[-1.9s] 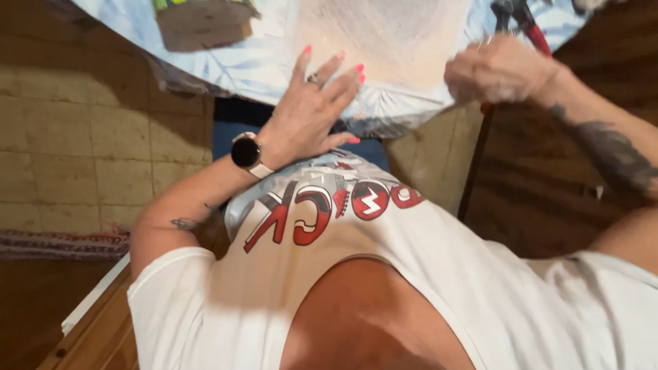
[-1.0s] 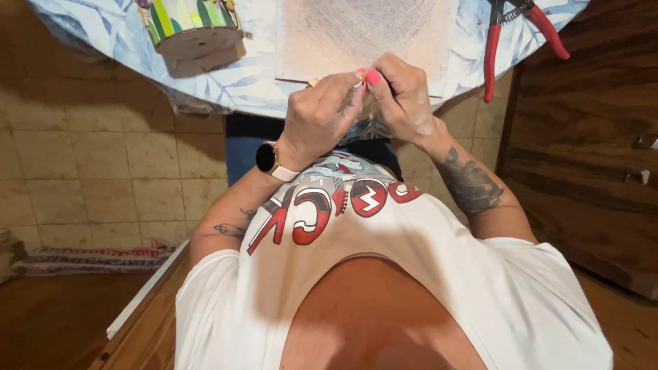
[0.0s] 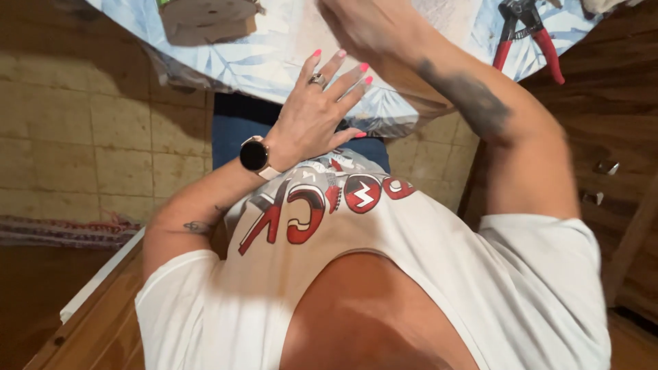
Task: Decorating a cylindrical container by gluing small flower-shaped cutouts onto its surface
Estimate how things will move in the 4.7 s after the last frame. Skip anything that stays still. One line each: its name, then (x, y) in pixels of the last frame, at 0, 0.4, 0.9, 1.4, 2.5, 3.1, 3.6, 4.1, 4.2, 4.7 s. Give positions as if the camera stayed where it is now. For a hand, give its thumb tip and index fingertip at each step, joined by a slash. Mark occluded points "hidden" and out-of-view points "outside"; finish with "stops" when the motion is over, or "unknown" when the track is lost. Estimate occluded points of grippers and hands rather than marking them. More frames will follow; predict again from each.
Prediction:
small orange petal tile: hidden hidden (366, 75) (370, 75) hidden (378, 77) (379, 77) hidden hidden hidden
left hand: (363, 135)/(366, 84) (371, 99)/(377, 59) (362, 81)/(372, 65) (367, 85)/(372, 69) (349, 129)/(342, 81) (366, 89)/(372, 65) (374, 85)/(376, 73) (360, 136)/(352, 73) (358, 135)/(353, 73) (371, 117)/(356, 62)

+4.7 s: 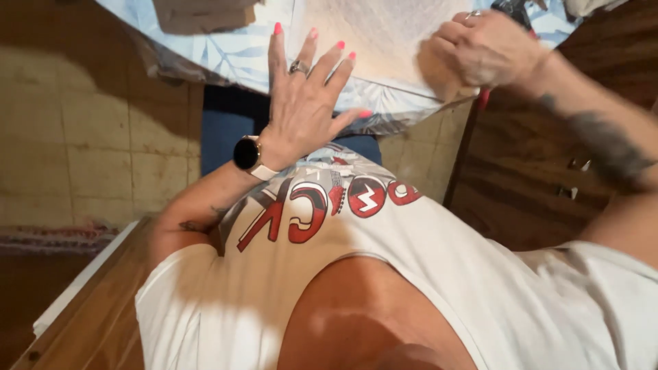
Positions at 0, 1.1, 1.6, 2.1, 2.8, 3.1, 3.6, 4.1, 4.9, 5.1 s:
small orange petal tile: hidden hidden hidden hidden (406, 78) (406, 77) (402, 78) (397, 87) (373, 90) (365, 94)
left hand: (370, 112)/(356, 56) (361, 124)/(355, 77) (353, 127)/(348, 79) (353, 130)/(347, 78) (394, 91)/(406, 70) (395, 92)/(403, 74) (389, 77)/(392, 78) (402, 85)/(394, 92) (377, 98)/(371, 96) (371, 104)/(359, 92)
right hand: (437, 77)/(438, 56) (376, 70)/(388, 75) (392, 79)/(401, 81) (351, 12)/outside (421, 73)/(404, 92) (423, 72)/(405, 95) (418, 75)/(401, 94) (406, 82)/(403, 95) outside outside

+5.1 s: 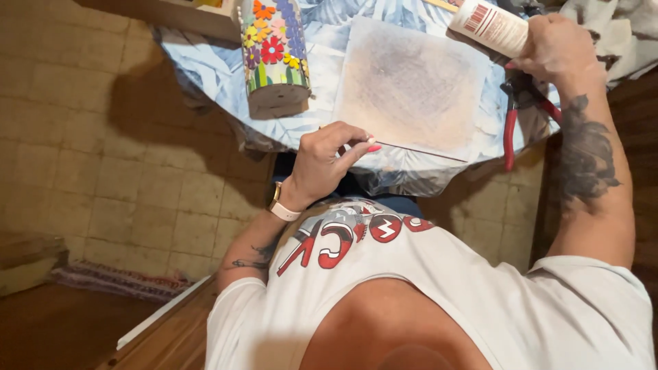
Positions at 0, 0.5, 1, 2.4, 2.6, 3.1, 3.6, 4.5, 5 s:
small orange petal tile: (371, 141) (382, 110) (390, 112) (393, 114) (393, 114) (395, 116) (386, 122) (398, 129) (393, 142)
white glue bottle: (498, 30) (526, 44) (507, 56) (538, 74) (537, 74) (536, 78) (531, 57) (527, 34) (527, 34)
left hand: (376, 148)/(367, 140) (386, 115)/(373, 113) (392, 117)/(382, 112) (398, 119)/(389, 116) (397, 120)/(390, 119) (397, 121)/(388, 120) (391, 129)/(381, 126) (398, 134)/(396, 123) (385, 146)/(389, 137)
right hand: (510, 67)/(534, 43) (544, 45)/outside (489, 89)/(505, 22) (473, 121)/(511, 48) (471, 115)/(543, 50) (468, 119)/(555, 59) (529, 41)/(532, 47) (455, 92)/(436, 95) (404, 136)/(395, 134)

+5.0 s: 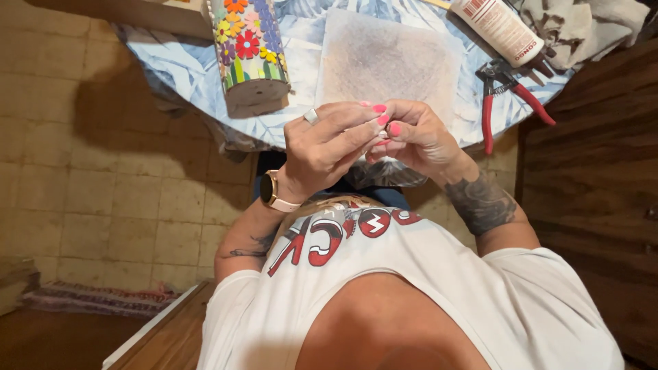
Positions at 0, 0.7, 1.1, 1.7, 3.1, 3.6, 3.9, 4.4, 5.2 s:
small orange petal tile: (382, 134) (384, 131) (386, 133) (386, 134) (385, 112) (364, 74) (313, 6) outside outside
left hand: (378, 137)/(380, 129) (375, 126)/(376, 130) (383, 136)/(379, 132) (384, 139)/(381, 134) (376, 136)/(372, 119) (344, 129)/(332, 106) (255, 99)/(246, 76) (202, 70)/(200, 48) (205, 71)/(210, 49)
right hand: (392, 128)/(383, 127) (388, 129)/(378, 130) (389, 129)/(379, 131) (387, 129)/(371, 132) (393, 108)/(378, 106) (371, 74)/(361, 69) (317, 7)/(313, 0) outside outside

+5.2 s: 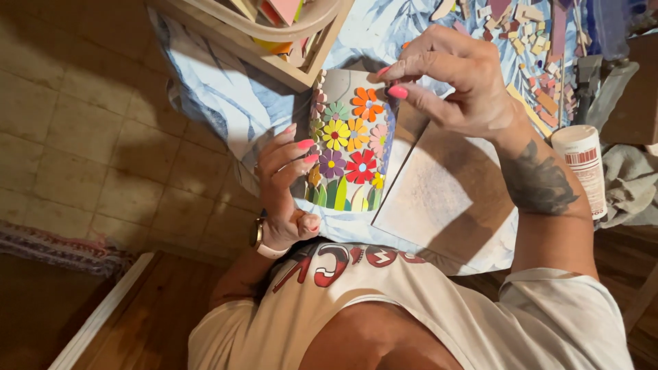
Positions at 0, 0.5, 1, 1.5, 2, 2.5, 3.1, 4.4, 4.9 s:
small orange petal tile: (405, 46) hidden hidden hidden hidden hidden hidden (407, 45) (401, 90)
left hand: (309, 219)/(311, 162) (304, 215)/(308, 156) (304, 211)/(308, 155) (302, 209)/(307, 153) (303, 211)/(308, 155) (302, 209)/(309, 154) (299, 209)/(307, 154) (303, 213)/(309, 152) (298, 203)/(308, 150)
right hand: (396, 86)/(383, 76) (380, 94)/(375, 79) (378, 95)/(375, 78) (377, 91)/(377, 75) (382, 86)/(379, 76) (378, 90)/(379, 76) (380, 70)/(364, 73) (421, 44)/(418, 26) (409, 86)/(412, 80)

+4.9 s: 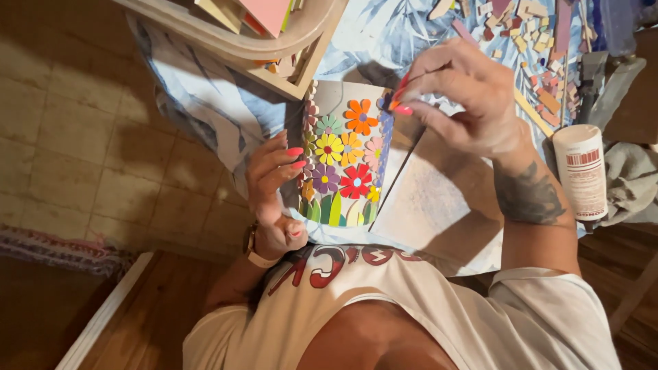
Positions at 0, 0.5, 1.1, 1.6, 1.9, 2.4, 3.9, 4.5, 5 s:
small orange petal tile: (394, 105) (377, 110) (451, 158) (432, 313) (446, 326) (451, 305) hidden hidden hidden
left hand: (289, 228)/(298, 168) (286, 228)/(296, 168) (301, 259)/(302, 204) (429, 331)/(435, 330) (447, 344)/(454, 341) (447, 314)/(450, 310) (409, 296)/(426, 256) (405, 295)/(421, 256) (442, 293)/(459, 280)
right hand: (403, 100)/(405, 93) (388, 108)/(386, 93) (451, 166)/(459, 153) (431, 303)/(452, 291) (441, 318)/(459, 303) (456, 304)/(438, 308) unknown

